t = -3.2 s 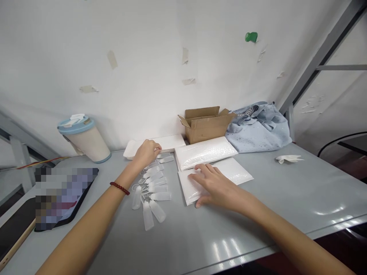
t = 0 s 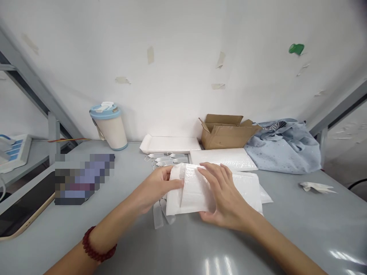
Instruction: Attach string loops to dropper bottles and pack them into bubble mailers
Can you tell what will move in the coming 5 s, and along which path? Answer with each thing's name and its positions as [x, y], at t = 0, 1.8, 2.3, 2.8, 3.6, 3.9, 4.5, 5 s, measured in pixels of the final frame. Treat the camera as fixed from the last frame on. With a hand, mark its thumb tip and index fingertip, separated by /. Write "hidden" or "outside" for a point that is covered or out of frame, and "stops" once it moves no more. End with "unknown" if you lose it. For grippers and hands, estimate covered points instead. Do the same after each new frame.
white bubble mailer: [213, 191] [215, 197] [208, 196] [201, 176] [216, 178] [216, 176] [213, 169] [215, 168]
left hand: [185, 183]/[188, 178] [182, 173]/[170, 185] [180, 173]/[172, 184] [174, 159]/[175, 175] [175, 208]/[192, 199] unknown

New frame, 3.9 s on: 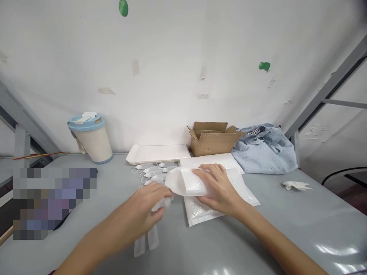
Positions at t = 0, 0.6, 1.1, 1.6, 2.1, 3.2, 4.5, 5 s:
white bubble mailer: [205, 183] [201, 177] [203, 175] [206, 172] [204, 180] [201, 201] [211, 185] [210, 188]
clear dropper bottle: [168, 212] [168, 212] [168, 212] [176, 195] [168, 174] hidden hidden hidden
clear dropper bottle: [153, 238] [153, 238] [153, 238] [153, 238] [153, 238] [153, 238] [161, 178] [181, 182]
right hand: [201, 192]/[193, 172] [200, 188]/[203, 164] [203, 183]/[207, 165] [203, 181]/[210, 161] [201, 186]/[204, 167] [196, 211]/[188, 190] [206, 191]/[200, 169] [205, 194]/[199, 172]

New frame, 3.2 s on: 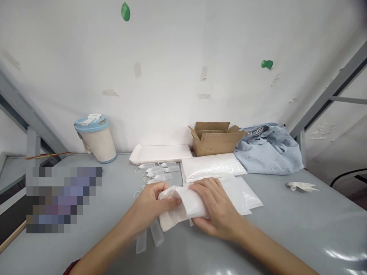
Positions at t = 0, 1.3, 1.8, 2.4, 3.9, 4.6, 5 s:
white bubble mailer: [202, 201] [212, 185] [211, 188] [210, 194] [206, 210] [212, 200] [219, 195]
clear dropper bottle: [157, 233] [162, 177] [182, 181] hidden hidden hidden hidden
left hand: [181, 198]/[173, 202] [160, 177]/[160, 168] [170, 186]/[175, 178] [176, 189]/[177, 187] [179, 209]/[181, 209] [176, 185]/[175, 201] [178, 190]/[179, 198]
right hand: [197, 210]/[189, 189] [208, 191]/[201, 169] [206, 194]/[200, 172] [203, 202]/[194, 181] [191, 216]/[175, 200] [203, 199]/[189, 189] [201, 201]/[190, 195]

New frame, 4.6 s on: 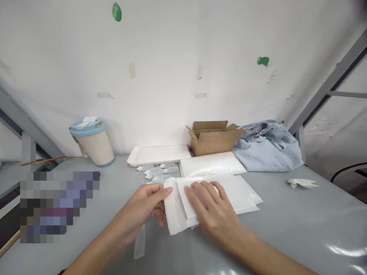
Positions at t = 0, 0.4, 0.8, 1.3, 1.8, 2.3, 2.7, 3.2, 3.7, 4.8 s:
white bubble mailer: [211, 201] [218, 195] [221, 196] [220, 179] [224, 195] [229, 194] [229, 197] [227, 198] [222, 198] [228, 200]
left hand: [174, 186]/[173, 203] [176, 192]/[177, 200] [174, 200]/[183, 187] [184, 193]/[184, 206] [193, 209]/[193, 218] [186, 197]/[189, 196] [153, 167]/[154, 166] [151, 168]/[153, 164] [151, 168]/[154, 164] [150, 165]/[149, 156]
right hand: [202, 200]/[187, 190] [200, 202]/[188, 196] [199, 202]/[188, 199] [185, 213]/[191, 191] [189, 214]/[180, 204] [197, 207]/[191, 205] [185, 223]/[187, 207] [195, 247]/[186, 189] [209, 220]/[187, 192] [221, 214]/[198, 189]

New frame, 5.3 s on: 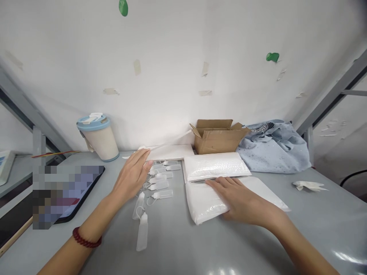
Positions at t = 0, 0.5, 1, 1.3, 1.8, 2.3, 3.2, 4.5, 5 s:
white bubble mailer: [234, 199] [233, 196] [230, 197] [230, 197] [227, 199] [232, 192] [247, 186] stops
white bubble mailer: [162, 144] [165, 149] [169, 159] [187, 164] [178, 161] [179, 161] [187, 173] [210, 201] [221, 196]
left hand: [151, 162]/[153, 151] [158, 169]/[161, 156] [151, 171]/[159, 172] [159, 181]/[167, 185] [154, 175]/[163, 179] [153, 174]/[162, 178] [169, 187]/[177, 190] [181, 197]/[170, 206] [160, 191]/[161, 192]
right hand: [231, 213]/[207, 184] [218, 218]/[206, 183] [207, 189]/[198, 178] [202, 209]/[197, 188] [224, 221]/[200, 180] [228, 201]/[200, 177] [212, 193]/[201, 184] [201, 215]/[181, 196] [211, 199]/[193, 183]

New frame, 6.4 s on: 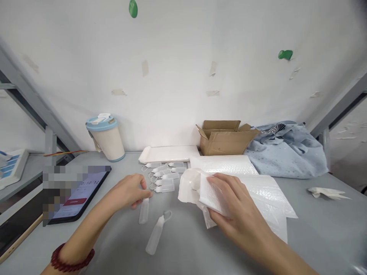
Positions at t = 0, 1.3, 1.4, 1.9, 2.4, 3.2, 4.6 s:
white bubble mailer: [232, 203] [230, 203] [229, 204] [232, 199] [233, 201] [233, 207] [224, 214]
clear dropper bottle: [144, 209] [186, 189] [189, 191] hidden hidden hidden hidden
clear dropper bottle: [155, 235] [155, 235] [155, 235] [155, 235] [161, 187] [187, 190] hidden
left hand: [153, 194]/[146, 192] [183, 189]/[182, 192] [184, 192]/[188, 198] [172, 196]/[167, 207] [164, 174]/[164, 168] [179, 190]/[181, 194] [186, 204]/[186, 210]
right hand: [216, 204]/[207, 181] [217, 207]/[207, 184] [216, 208]/[205, 185] [219, 200]/[211, 178] [217, 201]/[208, 180] [216, 208]/[202, 186] [213, 219]/[198, 196]

